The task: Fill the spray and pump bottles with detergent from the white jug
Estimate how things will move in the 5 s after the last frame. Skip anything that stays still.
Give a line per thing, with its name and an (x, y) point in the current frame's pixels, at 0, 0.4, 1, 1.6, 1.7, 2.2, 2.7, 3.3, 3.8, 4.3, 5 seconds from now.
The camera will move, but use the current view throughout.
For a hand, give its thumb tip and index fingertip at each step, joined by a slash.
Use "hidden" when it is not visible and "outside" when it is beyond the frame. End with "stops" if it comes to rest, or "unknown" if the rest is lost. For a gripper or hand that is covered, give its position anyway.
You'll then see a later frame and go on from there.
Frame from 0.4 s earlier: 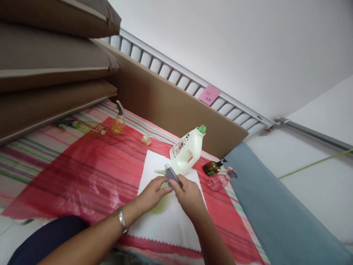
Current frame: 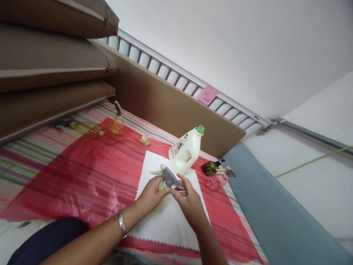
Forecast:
yellow translucent spray bottle body: (162, 200) (162, 200) (153, 193) (157, 190) (154, 192) (153, 190) (168, 194) (162, 190) (162, 190) (160, 189) (162, 191)
grey trigger spray head with tube: (169, 177) (168, 178) (158, 164) (159, 160) (159, 160) (143, 159) (113, 147) (143, 162) (148, 161) (152, 165) (155, 167)
white detergent jug with green spout: (185, 152) (185, 152) (185, 152) (185, 152) (185, 152) (185, 152) (185, 152) (185, 152) (185, 150) (196, 169) (236, 235)
left hand: (172, 188)/(173, 180) (170, 189)/(171, 190) (163, 174)/(165, 170) (161, 173)/(165, 163) (159, 171)/(163, 164) (154, 165)/(156, 163) (123, 145)/(127, 147) (153, 164)/(156, 170) (153, 163)/(157, 173) (158, 166)/(163, 177) (161, 170)/(167, 180)
right hand: (172, 190)/(175, 177) (154, 200)/(160, 184) (151, 205)/(160, 178) (148, 196)/(161, 175) (147, 197)/(160, 176) (148, 201)/(160, 177) (163, 200)/(175, 185) (171, 197)/(181, 180) (186, 153)/(189, 155) unknown

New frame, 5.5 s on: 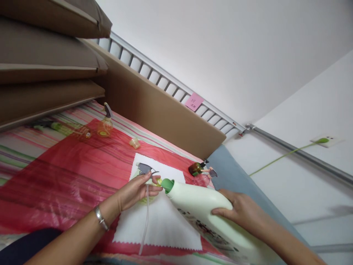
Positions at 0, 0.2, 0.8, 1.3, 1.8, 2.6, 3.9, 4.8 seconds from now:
white detergent jug with green spout: (217, 221) (219, 221) (223, 218) (223, 216) stops
right hand: (213, 207)/(215, 203) (214, 206)/(217, 201) (214, 202)/(217, 197) (214, 201)/(216, 193) (214, 200)/(218, 194) (214, 200)/(218, 194) (214, 198)/(216, 192) (214, 198)/(213, 189)

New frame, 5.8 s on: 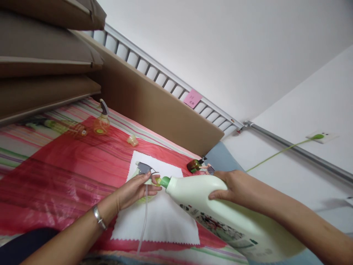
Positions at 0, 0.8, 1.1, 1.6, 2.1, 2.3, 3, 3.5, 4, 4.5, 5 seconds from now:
grey trigger spray head with tube: (145, 168) (145, 168) (143, 168) (141, 164) (123, 149) (122, 151) (178, 141) (173, 158) (154, 170) (152, 167) (145, 169)
white detergent jug with green spout: (223, 211) (223, 211) (217, 217) (197, 186) (169, 152) stops
left hand: (150, 172)/(156, 182) (150, 172)/(156, 182) (149, 170)/(154, 180) (144, 166)/(150, 175) (126, 149)/(136, 156) (125, 153)/(135, 159) (193, 151)/(188, 147) (185, 168)/(178, 161) (164, 177)/(160, 174) (162, 174)/(159, 175) (155, 177)/(153, 175)
right hand: (211, 194)/(209, 184) (210, 193)/(209, 185) (208, 198)/(210, 192) (211, 182)/(209, 180) (178, 155)/(179, 157) (178, 158)/(180, 158) (214, 247)/(208, 239) (213, 254)/(205, 244) unknown

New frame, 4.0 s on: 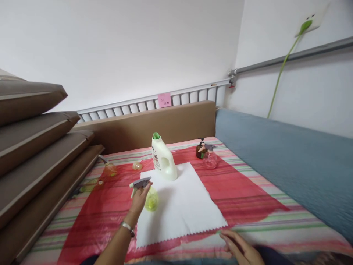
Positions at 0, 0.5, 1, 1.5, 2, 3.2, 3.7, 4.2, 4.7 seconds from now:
yellow translucent spray bottle body: (152, 199) (152, 199) (149, 199) (147, 197) (153, 217) (136, 226) (140, 230) (139, 240) (134, 242)
grey trigger spray head with tube: (141, 183) (141, 181) (138, 186) (136, 187) (140, 189) (90, 201) (88, 201) (81, 205) (77, 209)
left hand: (149, 184)/(151, 183) (150, 183)/(152, 184) (147, 188)/(149, 186) (146, 190)/(147, 188) (151, 195)/(156, 193) (110, 195)/(119, 196) (106, 199)/(117, 198) (105, 203)/(114, 206) (102, 207)/(113, 210)

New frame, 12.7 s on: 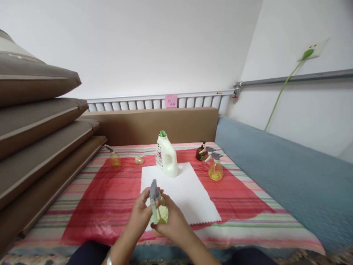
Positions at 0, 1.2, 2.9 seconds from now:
yellow-green translucent spray bottle body: (161, 213) (158, 211) (154, 194)
grey spray head with green trigger: (154, 193) (137, 186) (137, 183)
left hand: (161, 199)/(160, 190) (153, 189)/(151, 188) (145, 181)/(150, 177)

